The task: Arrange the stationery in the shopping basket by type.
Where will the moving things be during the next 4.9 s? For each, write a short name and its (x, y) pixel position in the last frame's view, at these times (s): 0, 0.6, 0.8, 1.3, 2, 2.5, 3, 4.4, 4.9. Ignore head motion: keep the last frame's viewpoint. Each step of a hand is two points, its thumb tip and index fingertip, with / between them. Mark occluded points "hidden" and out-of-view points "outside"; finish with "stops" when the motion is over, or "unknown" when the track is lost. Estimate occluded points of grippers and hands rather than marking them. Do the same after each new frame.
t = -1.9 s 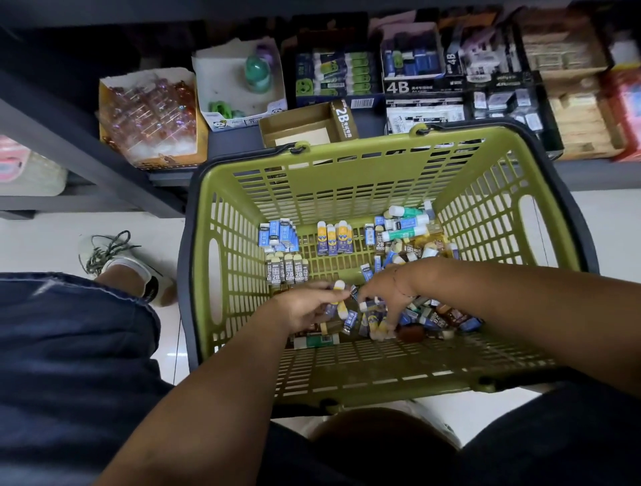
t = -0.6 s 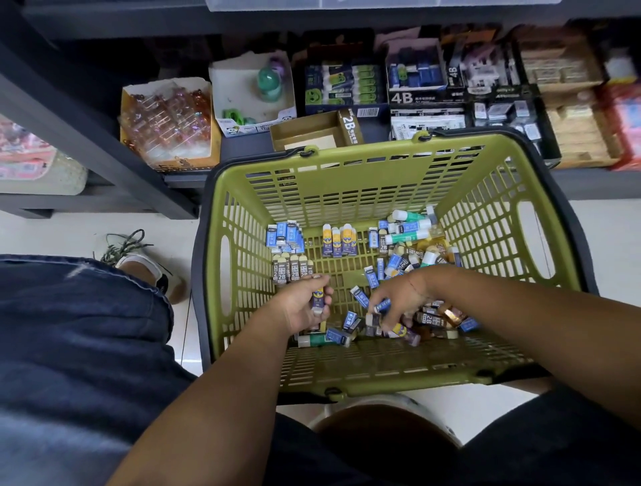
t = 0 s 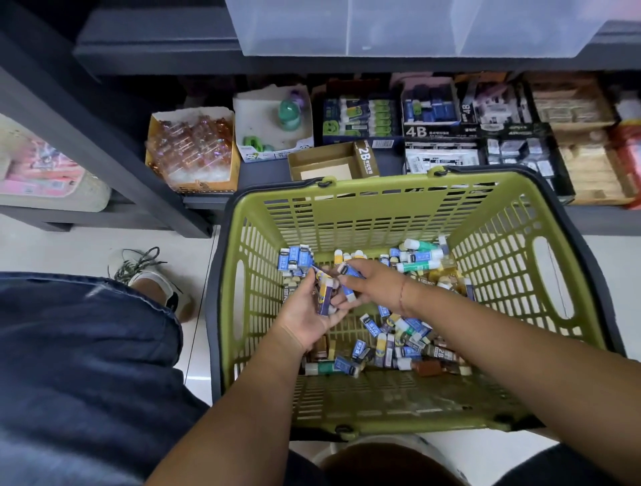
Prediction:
yellow and purple stick eraser: (325, 295) (315, 297) (306, 299) (301, 305) (301, 302) (301, 301) (301, 301) (369, 263) (367, 259)
yellow and purple stick eraser: (327, 311) (326, 296) (317, 299) hidden hidden hidden hidden (317, 293) (328, 293)
blue sleeved eraser: (348, 273) (360, 274) (356, 276) (285, 257) (293, 254) (290, 254) (298, 256) (305, 258) (305, 258)
left hand: (316, 267)/(341, 275) (317, 270)/(330, 277) (303, 274)/(318, 282) (297, 284)/(315, 290) (298, 284)/(312, 291) (294, 283)/(312, 290) (296, 283)/(313, 291) (317, 283)/(322, 292) (330, 281)/(331, 287)
right hand: (338, 279)/(334, 278) (358, 266)/(348, 259) (352, 276)/(346, 266) (289, 254)/(291, 251) (297, 251)/(294, 254) (287, 247)/(297, 253) (302, 253)/(304, 256) (377, 260)/(374, 265) (332, 289)/(332, 286)

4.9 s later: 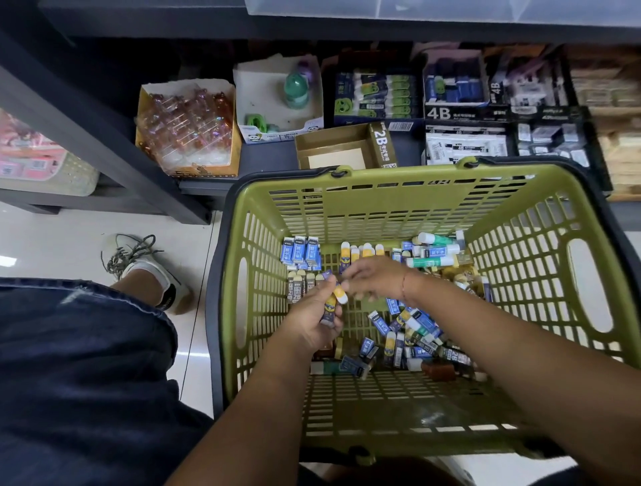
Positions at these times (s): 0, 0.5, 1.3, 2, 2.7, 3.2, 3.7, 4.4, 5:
yellow and purple stick eraser: (337, 290) (389, 260) (382, 257) (382, 257) hidden hidden hidden hidden hidden
yellow and purple stick eraser: (329, 310) (334, 303) (348, 299) (357, 274) (365, 250) (364, 257) stops
left hand: (339, 277)/(340, 283) (342, 293)/(337, 282) (354, 292)/(356, 294) (342, 266)/(325, 260) (356, 263)/(343, 255) (379, 330)/(374, 322) (374, 371)/(361, 359) (382, 358)/(377, 358) (357, 313)/(365, 316)
right hand: (341, 288)/(341, 283) (398, 256)/(393, 256) (349, 287)/(348, 286) (390, 250)/(389, 246) (372, 258)/(375, 259) (387, 301)/(386, 295) (432, 351)/(398, 318) (407, 355)/(396, 318) (403, 323)/(395, 300)

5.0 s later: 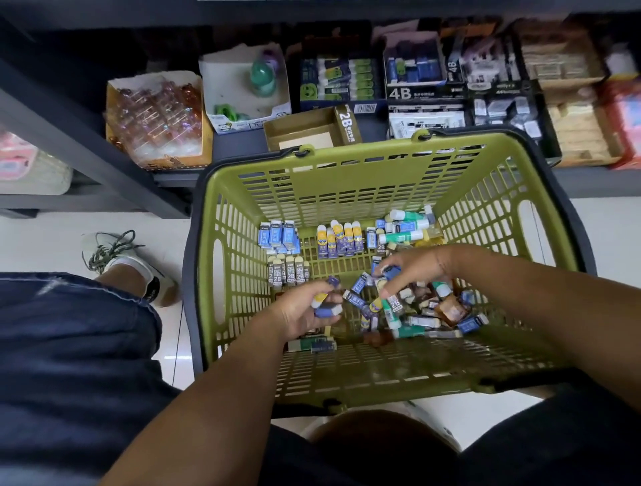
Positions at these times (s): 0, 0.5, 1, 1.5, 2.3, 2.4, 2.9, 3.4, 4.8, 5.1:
green glue stick with white cap: (390, 312) (335, 286) (326, 323) (301, 343) (307, 347) stops
brown 2B eraser: hidden hidden hidden hidden hidden hidden (308, 267) (294, 261) (263, 264) (276, 275)
blue sleeved eraser: (391, 273) (356, 255) (346, 281) (343, 312) (370, 280) (361, 268) (335, 250) (319, 242) (270, 225) (282, 231)
blue sleeved eraser: hidden hidden hidden hidden hidden hidden (318, 248) (305, 245) (279, 244) (293, 258)
blue sleeved eraser: hidden hidden hidden hidden (303, 311) (309, 299) (318, 276) (312, 267) hidden hidden
left hand: (334, 287)/(342, 290) (326, 254)/(353, 264) (346, 275)/(347, 280) (329, 319)/(327, 319) (317, 280)/(321, 284) (312, 261)/(325, 279) (295, 241)/(311, 248) (289, 235)/(306, 232) (255, 236)/(279, 228) (274, 245)/(295, 246)
right hand: (376, 292)/(370, 273) (334, 274)/(332, 261) (327, 304)/(332, 288) (333, 341)/(326, 315) (355, 304)/(347, 288) (344, 289)/(339, 275) (327, 266)/(315, 243) (322, 264)/(318, 244) (271, 228)/(280, 236) (312, 233)/(308, 225)

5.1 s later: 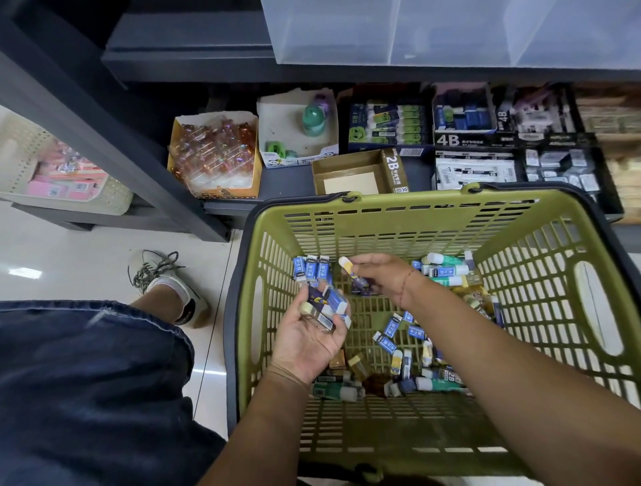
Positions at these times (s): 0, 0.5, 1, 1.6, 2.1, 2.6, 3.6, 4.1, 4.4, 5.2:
brown 2B eraser: (317, 316) (340, 336) (341, 333) (330, 338) (333, 335) (334, 329) (330, 307) stops
yellow and purple stick eraser: (353, 273) (400, 276) (384, 275) (384, 274) (384, 274) hidden hidden hidden hidden hidden
blue sleeved eraser: (335, 300) (362, 328) (362, 325) (356, 327) (319, 267) (323, 270) stops
blue sleeved eraser: hidden (352, 340) (354, 337) (341, 342) (344, 340) (344, 335) (338, 359) (344, 350) (347, 346) (345, 333)
yellow and purple stick eraser: hidden hidden hidden hidden hidden hidden (341, 345) (359, 310) (366, 271) (364, 273)
left hand: (316, 285)/(336, 288) (350, 304)/(364, 317) (350, 300)/(365, 313) (337, 309)/(348, 323) (339, 306)/(349, 319) (336, 299)/(352, 314) (341, 319)/(352, 341) (353, 319)/(358, 332) (352, 336)/(356, 333) (350, 311)/(359, 326)
right hand: (351, 272)/(347, 263) (395, 275)/(403, 273) (383, 272)/(387, 270) (351, 319)/(351, 313) (318, 263)/(320, 263) (329, 302)/(332, 298) (333, 307)/(335, 312) (353, 317)/(355, 311) (361, 273)/(365, 270) (339, 308)/(344, 304)

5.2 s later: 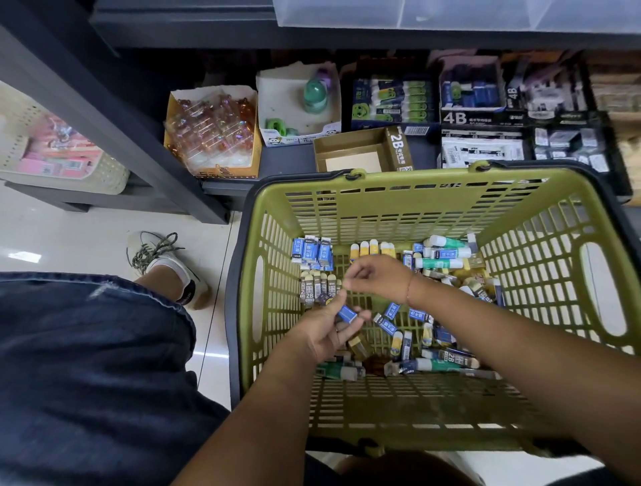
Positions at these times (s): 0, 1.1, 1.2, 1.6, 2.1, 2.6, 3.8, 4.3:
blue sleeved eraser: (347, 314) (324, 252) stops
yellow and purple stick eraser: hidden (332, 310) (328, 309) (345, 300) (407, 252) (399, 254) (394, 257) (394, 257)
blue sleeved eraser: hidden hidden hidden hidden (393, 308) (393, 308) (396, 305) (381, 293)
left hand: (351, 292)/(360, 307) (332, 293)/(340, 307) (330, 296)/(337, 306) (346, 305)/(346, 302) (360, 266)/(350, 253) (363, 276)/(347, 253) (403, 313)/(387, 297) (380, 304)/(380, 296)
right hand: (341, 289)/(346, 285) (325, 248)/(330, 247) (325, 248)/(328, 247) (344, 285)/(345, 281) (411, 260)/(421, 259) (403, 257)/(404, 258) (412, 319)/(399, 282) (405, 301)/(405, 288)

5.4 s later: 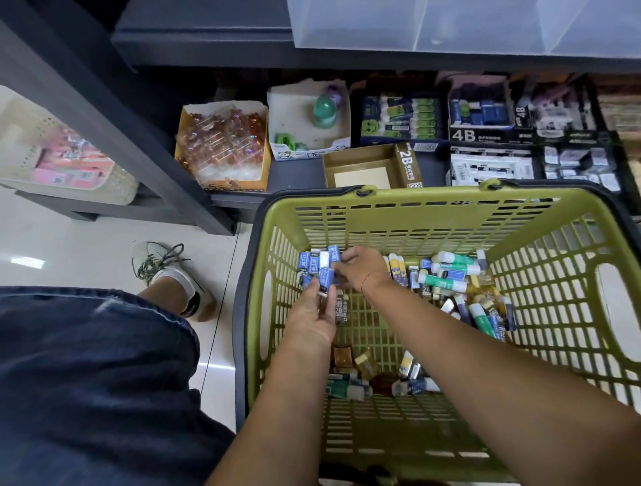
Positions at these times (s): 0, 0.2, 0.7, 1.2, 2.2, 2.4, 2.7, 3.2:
blue sleeved eraser: (335, 256) (336, 254) (316, 256) (305, 259) stops
blue sleeved eraser: (325, 278) (326, 275) (324, 275) (326, 267) (325, 262) (314, 259) stops
left hand: (323, 277)/(323, 282) (324, 276)/(325, 279) (324, 277)/(324, 281) (325, 273)/(327, 275) (324, 274)/(320, 272) (327, 275)/(324, 271) (320, 271)/(324, 271) (352, 303)/(355, 306)
right hand: (327, 269)/(336, 264) (334, 262)/(341, 264) (324, 262)/(327, 265) (326, 266)/(329, 272) (331, 257)/(327, 262) (330, 273)/(328, 275) (324, 264)/(329, 265) (361, 296)/(358, 296)

